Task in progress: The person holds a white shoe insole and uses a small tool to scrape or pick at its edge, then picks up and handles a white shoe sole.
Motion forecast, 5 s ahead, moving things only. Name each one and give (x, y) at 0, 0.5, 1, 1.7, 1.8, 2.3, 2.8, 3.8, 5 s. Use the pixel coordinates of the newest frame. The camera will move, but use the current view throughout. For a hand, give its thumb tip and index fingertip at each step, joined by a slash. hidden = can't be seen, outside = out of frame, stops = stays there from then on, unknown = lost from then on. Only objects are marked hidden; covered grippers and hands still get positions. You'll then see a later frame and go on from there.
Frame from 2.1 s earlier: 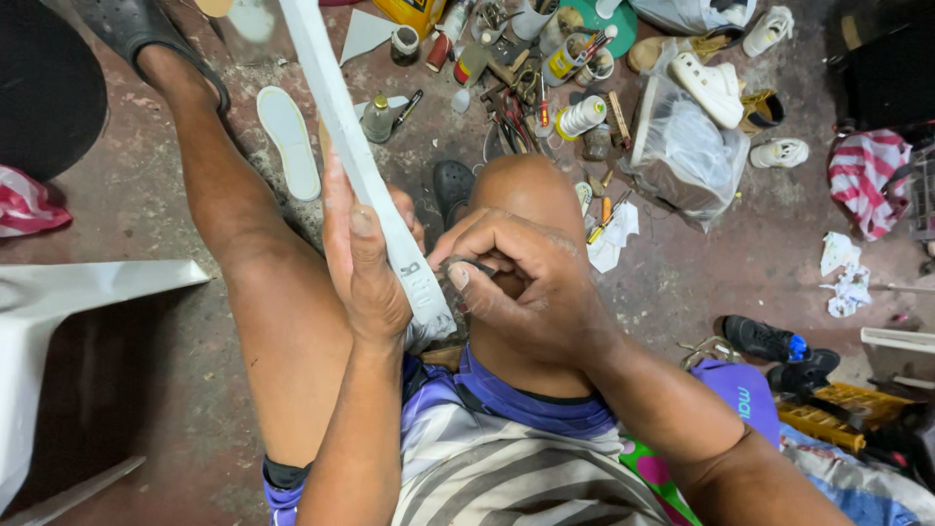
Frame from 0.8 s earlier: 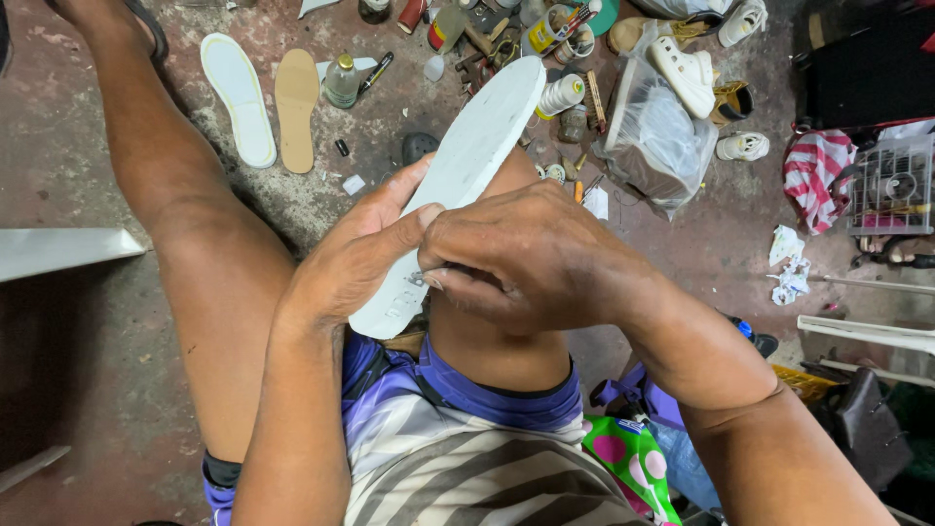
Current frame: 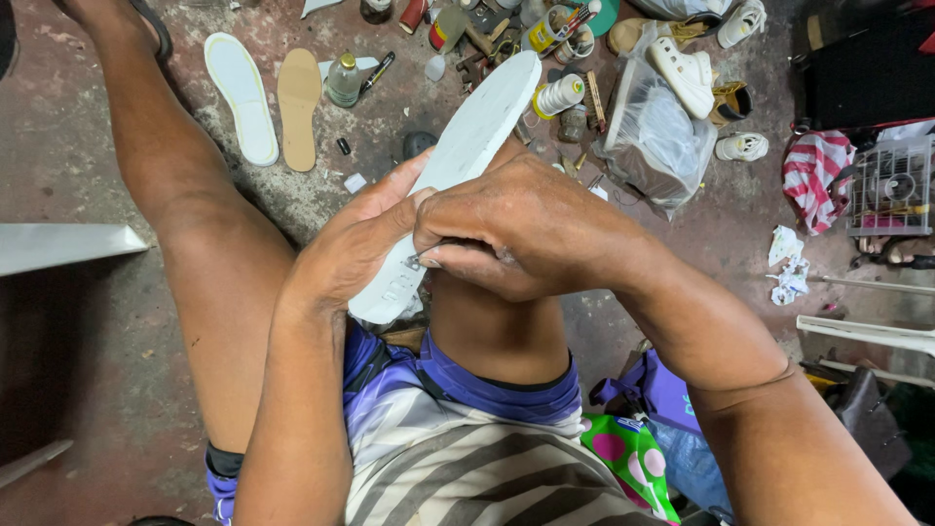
white rubber shoe sole: (451, 172) (450, 171) (448, 172) (444, 175) (443, 178) (440, 179) (440, 179) (441, 178) (429, 172)
small dark metal scraping tool: (418, 259) (416, 254) (417, 254) (419, 258) (425, 259) (431, 259) (436, 256) (439, 257) (454, 261)
left hand: (422, 199)/(452, 150) (416, 192)/(451, 148) (416, 189)/(449, 150) (421, 189)/(450, 150) (423, 193)/(448, 154) (428, 192)/(445, 145) (427, 193)/(446, 146) (427, 194)/(443, 145) (417, 195)/(428, 155)

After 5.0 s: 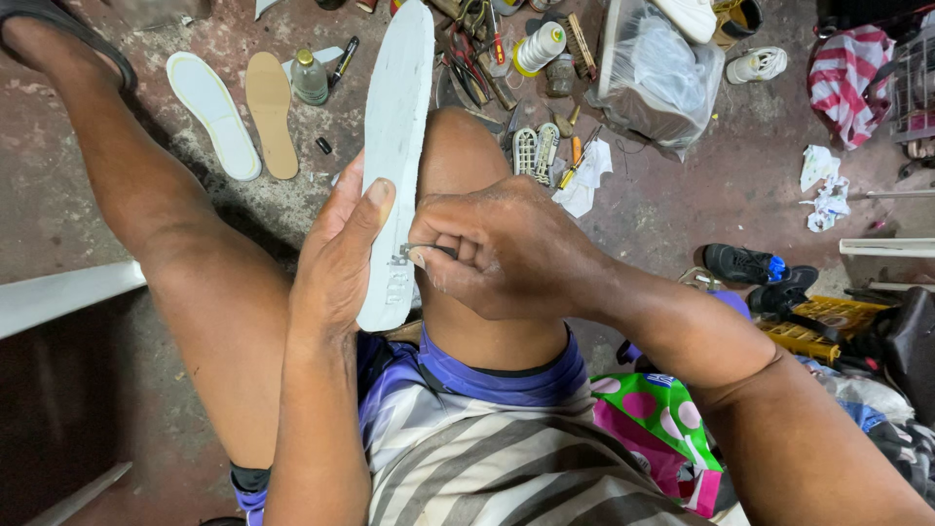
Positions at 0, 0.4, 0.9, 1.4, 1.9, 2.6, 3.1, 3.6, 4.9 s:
white rubber shoe sole: (393, 158) (390, 150) (373, 142) (368, 140) (364, 139) (281, 117) (273, 191) (273, 189) (267, 244)
small dark metal scraping tool: (427, 248) (431, 251) (431, 250) (432, 253) (433, 249) (476, 226) (473, 234) (472, 234) (486, 221)
left hand: (381, 186)/(393, 140) (383, 187)/(384, 133) (371, 188)/(370, 124) (366, 186)/(365, 127) (363, 191)/(359, 130) (394, 243)/(358, 157) (430, 256)/(371, 197) (428, 256)/(367, 188) (407, 266)/(353, 222)
right hand: (420, 261)/(422, 252) (426, 264)/(432, 260) (425, 263)/(424, 257) (423, 265)/(430, 261) (426, 259)/(431, 258) (477, 244)/(474, 232) (493, 246)/(495, 226) (496, 250)/(505, 230) (487, 240)/(488, 220)

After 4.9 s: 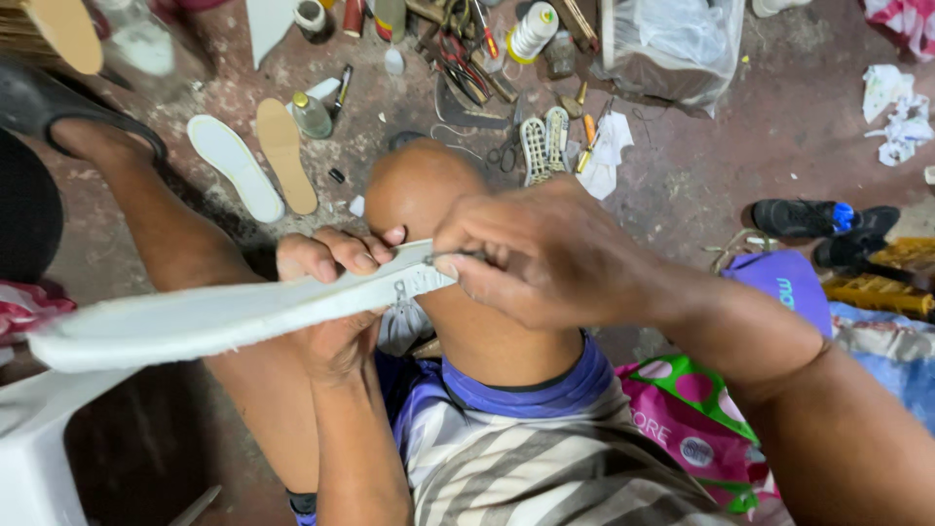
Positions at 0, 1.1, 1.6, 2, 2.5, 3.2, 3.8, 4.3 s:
white rubber shoe sole: (248, 311) (274, 351) (275, 351) (274, 351) (277, 357) (275, 351) (277, 350) (300, 363)
left hand: (383, 308)/(330, 273) (347, 323)/(345, 287) (367, 318)/(347, 284) (368, 319)/(348, 282) (373, 318)/(353, 284) (374, 319)/(350, 282) (379, 312)/(349, 282) (388, 319)/(370, 280)
right hand: (451, 275)/(447, 257) (444, 284)/(451, 277) (443, 278)/(451, 273) (446, 276)/(453, 269) stops

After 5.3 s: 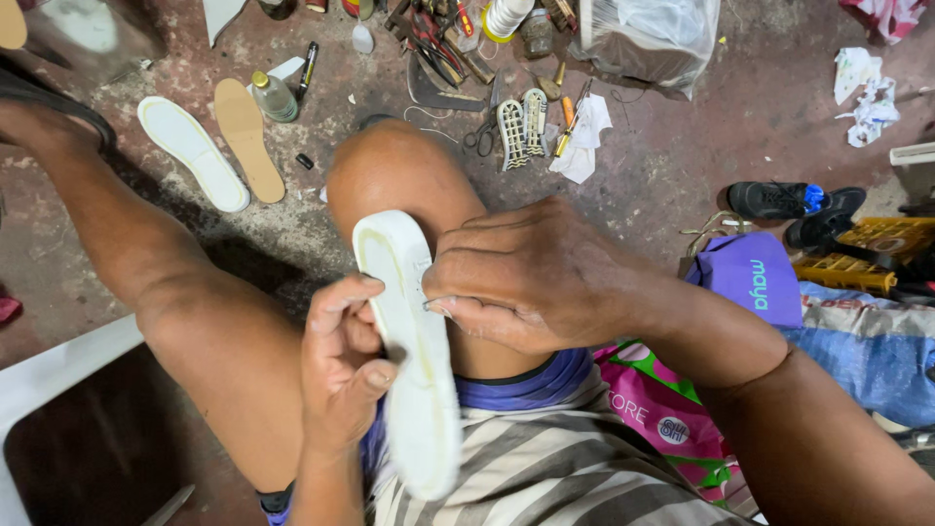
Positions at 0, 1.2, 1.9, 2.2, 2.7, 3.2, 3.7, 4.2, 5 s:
white rubber shoe sole: (413, 348) (401, 329) (403, 326) (406, 327) (406, 328) (405, 329) (403, 329) (384, 335) (315, 341)
small dark metal scraping tool: (430, 305) (434, 275) (435, 277) (437, 279) (436, 281) (433, 282) (430, 281) (399, 281) (315, 189)
left hand: (385, 375)/(371, 287) (405, 341)/(354, 282) (411, 341)/(355, 286) (415, 340)/(357, 287) (413, 343)/(356, 289) (410, 343)/(355, 286) (407, 340)/(353, 285) (373, 344)/(334, 280) (283, 336)/(275, 278)
right hand: (448, 316)/(442, 290) (424, 289)/(431, 286) (422, 289)/(435, 282) (428, 293)/(437, 285) (429, 295)/(435, 287) (427, 294)/(433, 283) (422, 293)/(428, 282) (390, 298)/(399, 295) (323, 186)/(325, 188)

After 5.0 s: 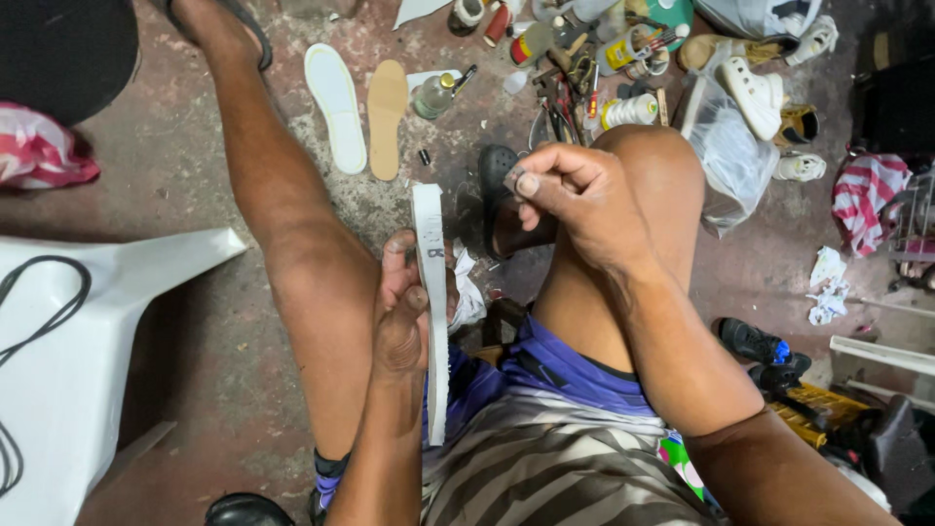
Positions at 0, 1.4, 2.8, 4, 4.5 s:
white rubber shoe sole: (435, 307) (517, 294) (545, 264) (525, 253) (520, 257)
small dark metal scraping tool: (513, 180) (561, 172) (594, 270) (568, 251) (567, 249)
left hand: (421, 290)/(415, 235) (554, 294)/(476, 178) (546, 288)/(596, 179) (541, 279)/(581, 175) (536, 280)/(579, 175)
right hand: (524, 181)/(519, 182) (574, 175)/(557, 179) (601, 283)/(605, 279) (572, 267)/(584, 254) (571, 265)/(582, 251)

